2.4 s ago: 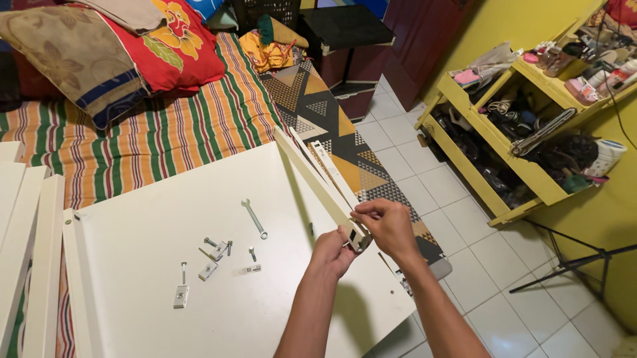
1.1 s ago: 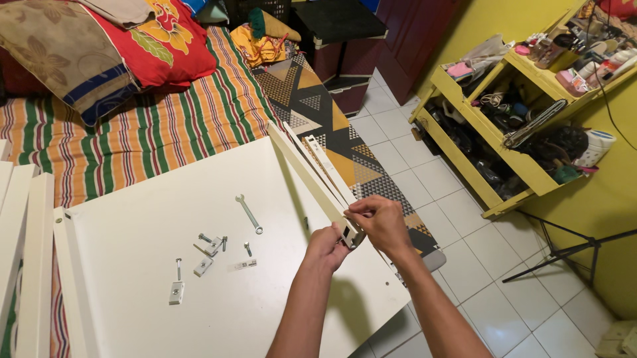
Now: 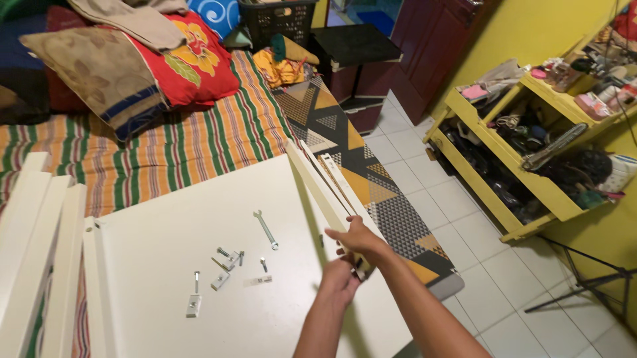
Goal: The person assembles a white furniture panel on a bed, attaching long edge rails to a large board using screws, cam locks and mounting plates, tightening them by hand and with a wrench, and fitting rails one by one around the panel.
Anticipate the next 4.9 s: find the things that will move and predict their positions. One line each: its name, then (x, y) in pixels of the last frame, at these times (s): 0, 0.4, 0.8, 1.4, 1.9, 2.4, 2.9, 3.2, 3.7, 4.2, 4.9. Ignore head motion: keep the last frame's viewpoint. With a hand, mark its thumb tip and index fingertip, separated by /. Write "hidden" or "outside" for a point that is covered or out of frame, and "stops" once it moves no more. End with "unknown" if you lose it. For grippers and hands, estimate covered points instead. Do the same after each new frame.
long white metal rail: (326, 204) (329, 200) (305, 187) (234, 250) (243, 222) (250, 209) (236, 205) (233, 208) (243, 221) (231, 223) (240, 210)
thin silver screw: (197, 281) (197, 281) (197, 281) (197, 281) (197, 281) (197, 281) (143, 303) (109, 316) (51, 339) (144, 290) (225, 248)
left hand: (353, 255)/(356, 251) (327, 246)/(330, 247) (258, 163)/(264, 174) (197, 257)/(203, 261) (199, 291)/(198, 291) (216, 273)/(225, 269) (194, 272)/(201, 274) (208, 275)/(216, 275) (248, 291)/(258, 292) (221, 298)/(233, 296) (231, 247)/(243, 251)
right hand: (331, 232)/(348, 223) (348, 241)/(357, 228) (373, 223)/(379, 205) (273, 220)/(265, 214) (254, 179)/(254, 179) (273, 186)/(268, 174) (273, 254)/(266, 250) (245, 284)/(236, 275) (213, 306)/(207, 297) (248, 294)/(237, 292) (272, 230)/(272, 211)

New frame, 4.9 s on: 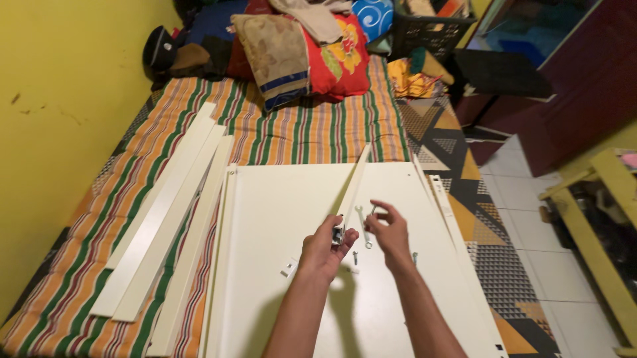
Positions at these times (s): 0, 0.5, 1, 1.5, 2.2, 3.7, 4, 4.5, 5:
long white metal rail: (353, 189) (370, 188) (366, 188) (355, 192) (321, 207) (437, 236) (431, 236) (425, 229) (430, 235)
thin silver screw: (373, 209) (377, 202) (366, 212) (347, 222) hidden hidden hidden hidden hidden
left hand: (337, 217)/(343, 224) (363, 206)/(370, 218) (353, 214)/(361, 223) (340, 222)/(349, 233) (280, 247)/(283, 266) (400, 261)/(386, 249) (406, 268)/(393, 252) (400, 264)/(387, 251) (379, 267)/(378, 261)
right hand: (368, 217)/(372, 201) (386, 193)/(386, 181) (367, 209)/(367, 199) (348, 219)/(349, 225) (342, 207)/(323, 191) (439, 243)/(447, 247) (432, 236)/(437, 238) (422, 230)/(429, 231) (421, 238)/(440, 228)

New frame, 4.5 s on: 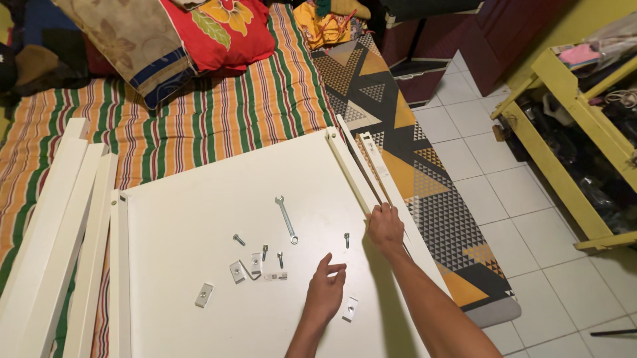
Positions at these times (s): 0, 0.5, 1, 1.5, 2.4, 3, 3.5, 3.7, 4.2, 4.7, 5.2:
long white metal rail: (371, 211) (377, 218) (383, 230) (383, 230) (383, 230) (391, 225) (389, 213) stops
small metal Allen key: (248, 272) (248, 272) (248, 272) (246, 285) (369, 285) hidden hidden hidden hidden hidden hidden
left hand: (342, 271)/(329, 256) (319, 280)/(320, 270) (261, 314)/(266, 303) (248, 322)/(251, 312) (377, 296)/(380, 295) (436, 324)/(451, 310) (440, 299)/(448, 298) (438, 299)/(450, 295) (434, 298)/(444, 296) stops
right hand: (366, 215)/(375, 213) (365, 227)/(385, 210) (265, 278)/(258, 269) (263, 302)/(260, 295) (391, 327)/(394, 316) (455, 352)/(458, 342) (465, 338)/(464, 327) (464, 334)/(465, 324) (460, 336)/(461, 327) (454, 333)/(454, 330) (454, 335)/(455, 329)

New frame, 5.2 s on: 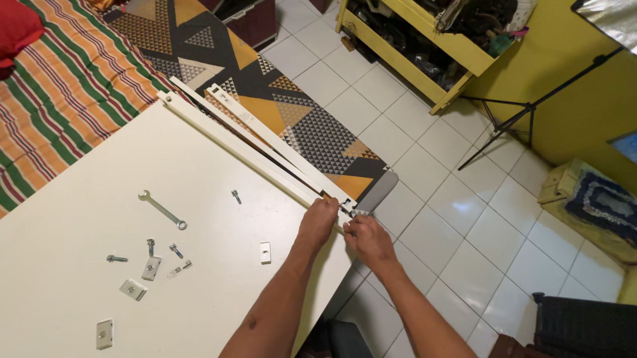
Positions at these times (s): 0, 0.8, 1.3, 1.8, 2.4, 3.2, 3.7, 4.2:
long white metal rail: (256, 159) (249, 156) (239, 145) (244, 145) (245, 147) (244, 150) (261, 158) (261, 158)
small metal Allen key: hidden (191, 152) (151, 133) (148, 117) (152, 115) (171, 134) (232, 163) (308, 200)
left hand: (326, 215)/(331, 208) (203, 162)/(201, 158) (169, 136)/(164, 136) (167, 123)/(161, 117) (174, 124)/(165, 116) (174, 134)/(188, 140) (240, 172)/(231, 160) (308, 199)/(302, 186)
right hand: (346, 233)/(347, 228) (230, 136)/(231, 132) (178, 117)/(170, 92) (182, 112)/(173, 95) (178, 112)/(168, 96) (183, 110)/(184, 95) (239, 161)/(227, 151) (316, 204)/(317, 190)

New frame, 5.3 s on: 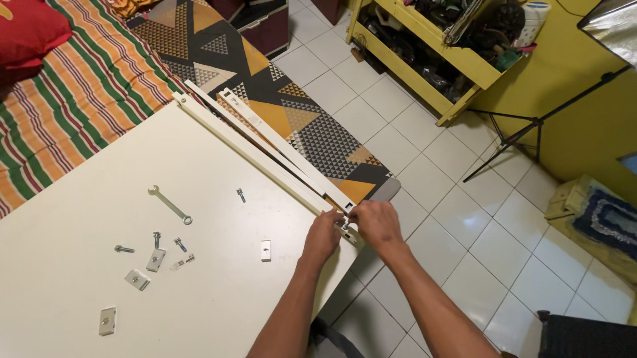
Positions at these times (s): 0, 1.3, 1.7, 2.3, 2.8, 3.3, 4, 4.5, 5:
right hand: (351, 218)/(352, 218) (343, 215)/(357, 217) (341, 222)/(348, 214) (345, 212)/(351, 214) (336, 216)/(351, 223) (345, 223)/(339, 205) (346, 222)/(355, 220) (346, 228)/(349, 217) (349, 206)/(355, 217)

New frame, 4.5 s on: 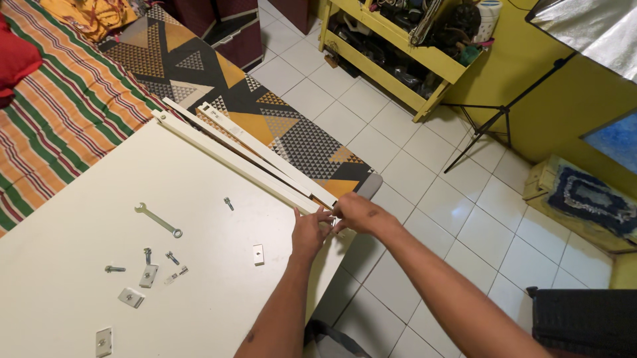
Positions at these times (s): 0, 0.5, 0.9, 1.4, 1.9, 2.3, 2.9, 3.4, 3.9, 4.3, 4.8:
right hand: (335, 227)/(337, 217) (336, 205)/(343, 216) (337, 220)/(347, 217) (335, 234)/(335, 223) (321, 220)/(338, 221) (334, 212)/(340, 216) (331, 218)/(337, 226) (339, 227)/(340, 223) (335, 208)/(340, 214) (342, 221)/(351, 222) (329, 229)/(333, 216)

